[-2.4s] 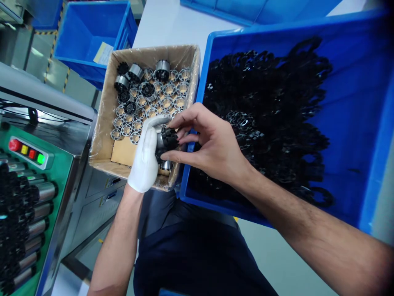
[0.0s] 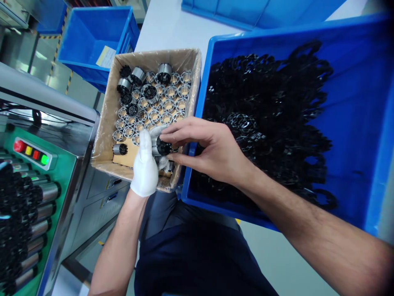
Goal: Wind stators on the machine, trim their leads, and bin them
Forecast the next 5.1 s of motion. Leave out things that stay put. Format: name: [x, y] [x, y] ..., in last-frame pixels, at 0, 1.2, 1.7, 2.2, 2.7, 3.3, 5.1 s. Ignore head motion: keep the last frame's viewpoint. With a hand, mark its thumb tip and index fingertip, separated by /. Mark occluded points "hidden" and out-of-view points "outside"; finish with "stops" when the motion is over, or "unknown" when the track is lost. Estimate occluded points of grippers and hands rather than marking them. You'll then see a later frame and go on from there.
steel stator core: hidden [155, 136] [161, 143] [163, 141] [163, 145] [163, 150] [130, 143]
black plastic end cap: hidden [225, 132] [232, 108] [172, 139] [169, 143] [168, 149] hidden
left hand: [141, 129]/[167, 127] [142, 119]/[155, 121] [157, 120]/[166, 132] [148, 126]/[165, 123] unknown
right hand: [168, 156]/[157, 144] [223, 138]/[216, 130] [218, 117]/[212, 109] [168, 151]/[166, 131] [163, 159]/[165, 138] [162, 166]/[161, 143] [177, 136]/[173, 128]

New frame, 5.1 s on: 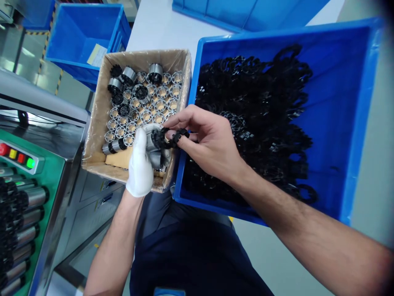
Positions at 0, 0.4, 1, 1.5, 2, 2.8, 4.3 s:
steel stator core: hidden [158, 141] [135, 142] [151, 156] [157, 161] [146, 157] hidden
steel stator core: hidden [159, 158] [145, 156] [149, 139] [157, 144] [139, 168] hidden
black plastic end cap: [180, 136] [180, 137] [175, 141] [165, 138] [161, 143] hidden hidden
right hand: [167, 137]/[163, 129] [171, 138]/[161, 135] [170, 141]/[173, 129] [158, 158]/[169, 140] [155, 161]/[155, 140] [191, 148]/[194, 126] [173, 147]/[172, 126]

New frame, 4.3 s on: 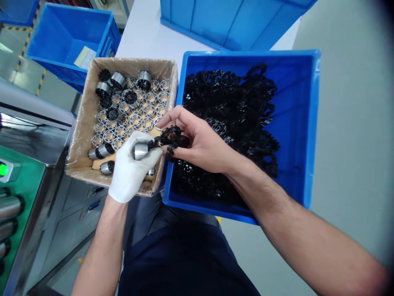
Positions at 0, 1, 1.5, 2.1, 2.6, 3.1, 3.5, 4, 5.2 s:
steel stator core: [142, 150] hidden hidden [142, 150] [143, 152] [136, 144] [143, 157] hidden hidden
steel stator core: hidden hidden hidden hidden hidden hidden [136, 144] hidden [130, 175]
black plastic end caps: [174, 138] [178, 137] [171, 147] [168, 147] [168, 150] [176, 154] [176, 153] [173, 155] [173, 140]
right hand: [161, 151]/[159, 132] [152, 146]/[156, 136] [156, 143]/[142, 135] [154, 144]/[145, 144] [155, 147]/[147, 147] [143, 151]/[144, 142] [147, 151]/[138, 137] [149, 157]/[138, 141] [164, 147]/[179, 133]

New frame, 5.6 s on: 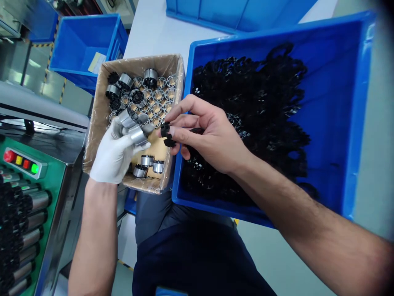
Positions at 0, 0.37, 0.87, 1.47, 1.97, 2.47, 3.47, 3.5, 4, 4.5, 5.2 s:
steel stator core: [138, 136] [137, 138] [152, 146] [153, 146] [127, 147] hidden hidden hidden hidden hidden hidden
steel stator core: [127, 120] [144, 154] [154, 163] [154, 164] [138, 160] [143, 154] [152, 144] [152, 144] [152, 140] hidden hidden
black plastic end caps: [168, 135] [163, 138] [187, 141] [185, 141] [185, 142] [157, 136] [158, 142] [158, 142] hidden hidden hidden
left hand: [143, 134]/[137, 120] [118, 115]/[142, 125] [140, 134]/[157, 120] [141, 134]/[161, 121] [113, 122]/[131, 139] unknown
right hand: [157, 133]/[166, 123] [162, 134]/[157, 130] [162, 138]/[154, 138] [164, 140]/[156, 143] [168, 118]/[162, 115] [159, 141]/[144, 133] [148, 157]/[152, 135] [148, 157]/[152, 135] [174, 121]/[174, 117] [201, 151]/[199, 126] [210, 111]/[204, 104]

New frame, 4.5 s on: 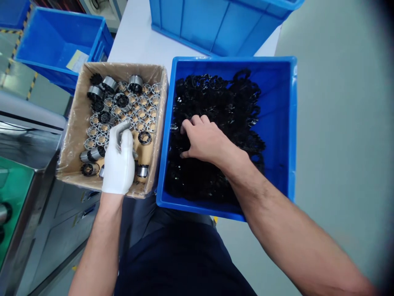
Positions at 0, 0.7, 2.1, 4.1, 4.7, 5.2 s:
steel stator core: hidden [126, 154] [131, 149] [129, 145] [136, 151] [122, 177]
black plastic end caps: hidden [197, 120] [161, 149] [162, 148] [164, 150] [183, 132]
left hand: [125, 129]/[130, 123] [119, 128]/[129, 126] [115, 143]/[134, 126] [111, 133]/[132, 132] [124, 138]/[140, 134] [125, 143]/[121, 130]
right hand: [183, 156]/[181, 132] [190, 120]/[185, 113] [136, 164]/[134, 141] [140, 155]/[128, 131] [140, 161]/[126, 143] [183, 138]/[180, 126]

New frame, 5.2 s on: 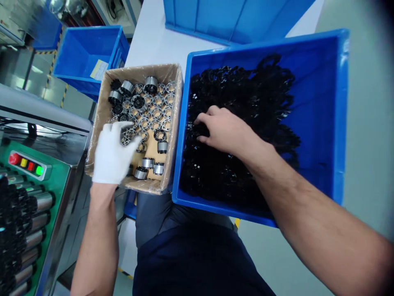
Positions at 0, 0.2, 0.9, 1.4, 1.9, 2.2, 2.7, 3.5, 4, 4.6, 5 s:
steel stator core: hidden [135, 140] [109, 126] [151, 146] [153, 147] [153, 151] [137, 153] hidden hidden hidden hidden
steel stator core: hidden hidden [120, 144] [151, 161] [152, 161] [153, 166] [145, 162] [151, 146] [158, 148] [141, 145] hidden
black plastic end caps: [201, 129] [198, 130] [201, 120] [185, 144] [185, 144] [184, 145] [182, 136] [159, 143] [162, 147] hidden hidden
left hand: [144, 141]/[139, 129] [137, 145]/[139, 135] [103, 122]/[117, 123] [133, 135]/[154, 132] [146, 140]/[158, 127] [136, 142]/[160, 129] [128, 142]/[144, 147] [134, 135]/[154, 131] [149, 138]/[164, 130] [133, 135]/[125, 123] [147, 141]/[143, 133]
right hand: [201, 135]/[197, 123] [199, 139]/[197, 128] [176, 131]/[179, 113] [155, 157]/[154, 138] [157, 160]/[151, 141] [152, 170]/[150, 145] [166, 139]/[169, 133] [167, 138]/[153, 139] [161, 142]/[157, 150] [196, 145]/[194, 134] [192, 131]/[191, 119]

